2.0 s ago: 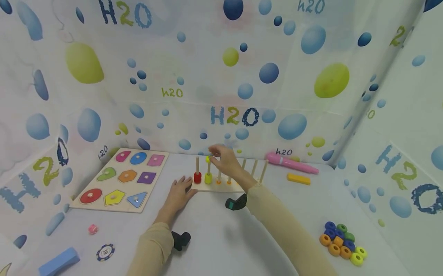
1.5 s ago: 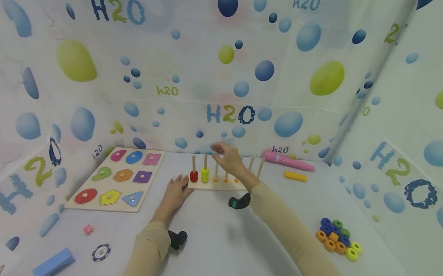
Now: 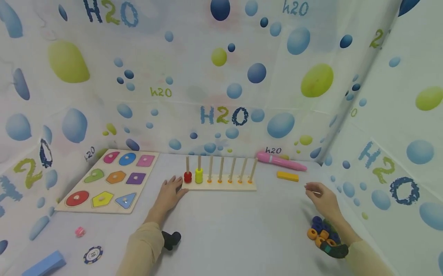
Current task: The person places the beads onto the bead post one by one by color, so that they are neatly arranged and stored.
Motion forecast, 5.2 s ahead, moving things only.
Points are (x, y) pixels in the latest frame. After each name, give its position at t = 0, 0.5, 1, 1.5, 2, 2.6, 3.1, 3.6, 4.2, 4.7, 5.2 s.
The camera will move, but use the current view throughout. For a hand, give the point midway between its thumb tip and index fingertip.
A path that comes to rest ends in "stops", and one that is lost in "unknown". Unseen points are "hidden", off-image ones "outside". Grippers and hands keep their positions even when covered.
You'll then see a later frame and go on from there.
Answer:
yellow bead: (346, 244) (346, 244) (346, 244) (346, 242) (338, 221) (290, 194) (255, 164) (225, 155) (201, 154) (199, 167) (199, 167)
right hand: (301, 187) (331, 217) (344, 239) (338, 239) (329, 217) (283, 192) (248, 163) (219, 153) (195, 153) (193, 152) (213, 147)

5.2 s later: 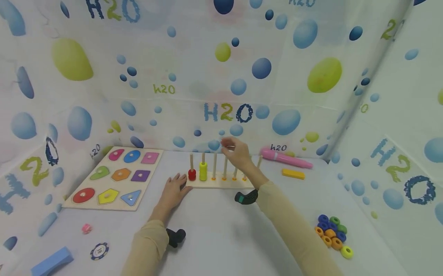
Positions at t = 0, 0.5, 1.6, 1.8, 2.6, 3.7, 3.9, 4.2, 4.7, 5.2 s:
yellow bead: (347, 251) (347, 251) (347, 251) (347, 251) (348, 250) (295, 204) (281, 193) (261, 176) (229, 159) (206, 153)
right hand: (217, 145) (256, 147) (342, 213) (346, 225) (339, 248) (287, 204) (274, 193) (255, 176) (223, 158) (200, 152)

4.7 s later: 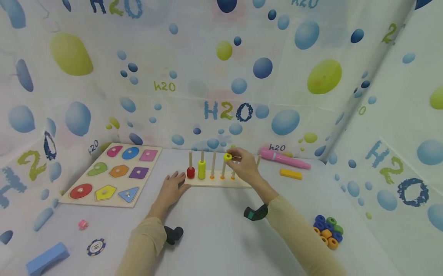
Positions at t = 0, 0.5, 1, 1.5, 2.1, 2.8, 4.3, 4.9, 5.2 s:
yellow bead: (228, 157) (205, 151) (203, 159) stops
green bead: (331, 222) (331, 222) (331, 222) (331, 222) (331, 222) hidden (330, 217) (317, 198) (291, 180)
right hand: (222, 156) (199, 150) (197, 149) (209, 146) (251, 146) (300, 181) (323, 214) (311, 193) (285, 176)

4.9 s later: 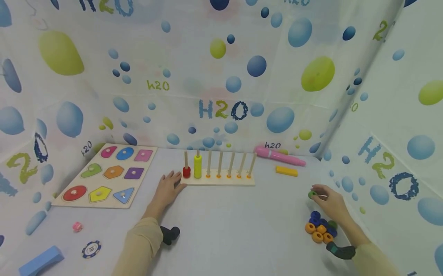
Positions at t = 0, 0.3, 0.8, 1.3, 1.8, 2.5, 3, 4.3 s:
green bead: (312, 195) (286, 177) (248, 154) (217, 151) (210, 150) (208, 175) stops
right hand: (306, 190) (280, 174) (242, 151) (212, 148) (203, 148) (219, 147) (251, 161) (329, 218)

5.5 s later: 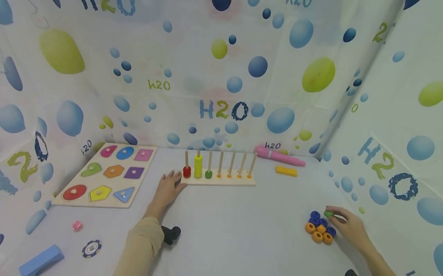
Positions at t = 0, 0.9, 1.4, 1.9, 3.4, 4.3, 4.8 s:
green bead: (328, 214) (273, 176) (242, 157) (223, 151) (209, 170) stops
right hand: (321, 211) (265, 175) (234, 157) (216, 150) (218, 151) (278, 186) (304, 205)

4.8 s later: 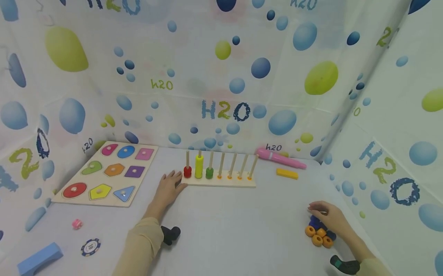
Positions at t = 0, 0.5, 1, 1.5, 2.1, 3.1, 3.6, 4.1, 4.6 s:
blue bead: (315, 218) (315, 218) (313, 215) (299, 198) (257, 167) (223, 151) (219, 175) stops
right hand: (304, 207) (310, 214) (307, 212) (293, 195) (252, 165) (219, 148) (220, 147) (239, 158) (268, 175)

